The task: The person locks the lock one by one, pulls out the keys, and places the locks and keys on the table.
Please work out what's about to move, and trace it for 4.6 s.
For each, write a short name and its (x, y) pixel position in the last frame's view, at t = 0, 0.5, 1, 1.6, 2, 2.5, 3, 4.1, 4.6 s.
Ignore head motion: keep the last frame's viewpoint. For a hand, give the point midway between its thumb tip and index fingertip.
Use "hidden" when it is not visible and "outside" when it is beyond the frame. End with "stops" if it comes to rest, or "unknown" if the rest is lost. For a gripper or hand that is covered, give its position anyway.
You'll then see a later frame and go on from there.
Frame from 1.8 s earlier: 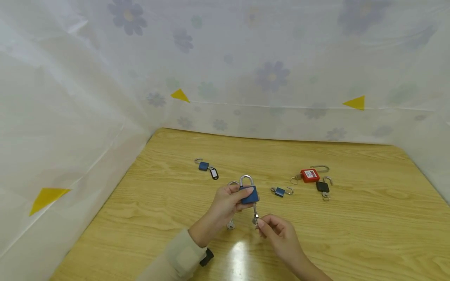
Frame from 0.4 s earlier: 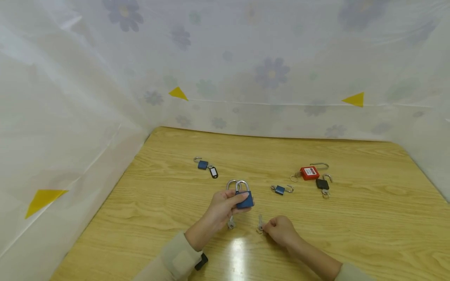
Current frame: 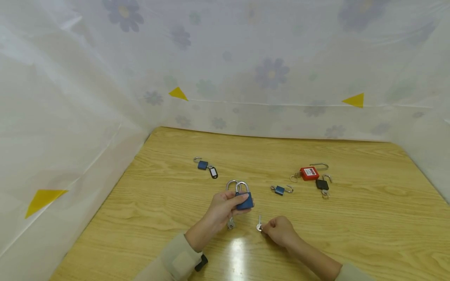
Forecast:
larger blue padlock: (244, 201) (248, 202) (260, 202) stops
left hand: (249, 194) (252, 197) (263, 197) (262, 198) (260, 203) (261, 203) (260, 201) (264, 192) unknown
right hand: (265, 232) (270, 212) (268, 199) (268, 200) (268, 203) (268, 204) (266, 201) (280, 196) unknown

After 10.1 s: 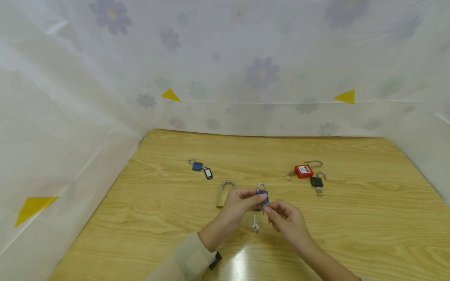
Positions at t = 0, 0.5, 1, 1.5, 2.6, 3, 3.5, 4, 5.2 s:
small blue padlock: (262, 197) (263, 197) (265, 197) (266, 196) (257, 192) (257, 195) (270, 201) (283, 205) (281, 208)
small silver key: (263, 208) (265, 208) (266, 209) (269, 207) (285, 226) stops
left hand: (267, 195) (268, 195) (269, 194) (271, 193) (262, 190) (263, 193) (275, 198) (286, 203) (278, 203)
right hand: (267, 211) (268, 211) (270, 211) (272, 210) (291, 230) (290, 231) (289, 206) (290, 199) (286, 205)

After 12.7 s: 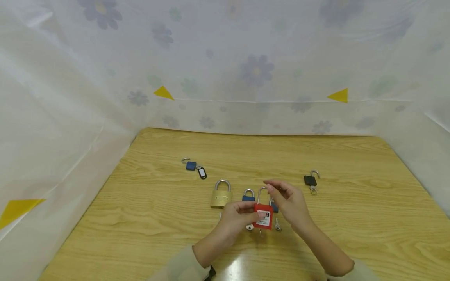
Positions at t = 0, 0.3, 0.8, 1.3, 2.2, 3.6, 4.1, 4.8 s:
red padlock with white label: (263, 217) (261, 209) (258, 202) (258, 202) (259, 201) (261, 195) (261, 195) (257, 190)
large silver key with ring: (260, 233) (261, 226) (259, 220) (260, 220) (262, 220) (263, 217) (264, 219) (276, 221)
left hand: (264, 208) (261, 202) (259, 196) (258, 195) (259, 193) (260, 188) (261, 188) (256, 184)
right hand: (269, 185) (271, 194) (261, 218) (262, 222) (267, 221) (268, 221) (267, 221) (279, 224)

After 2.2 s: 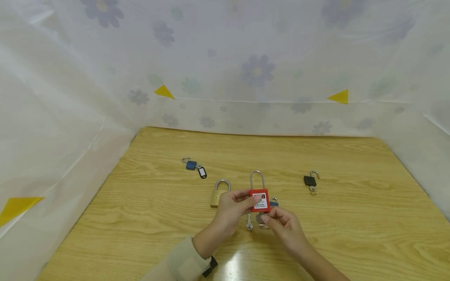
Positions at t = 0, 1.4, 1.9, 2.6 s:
red padlock with white label: (259, 201) (262, 195) (262, 195) (258, 190)
large silver key with ring: (262, 219) (263, 217) (265, 219) (276, 221)
left hand: (259, 193) (261, 188) (261, 188) (257, 184)
right hand: (267, 221) (269, 221) (268, 221) (279, 223)

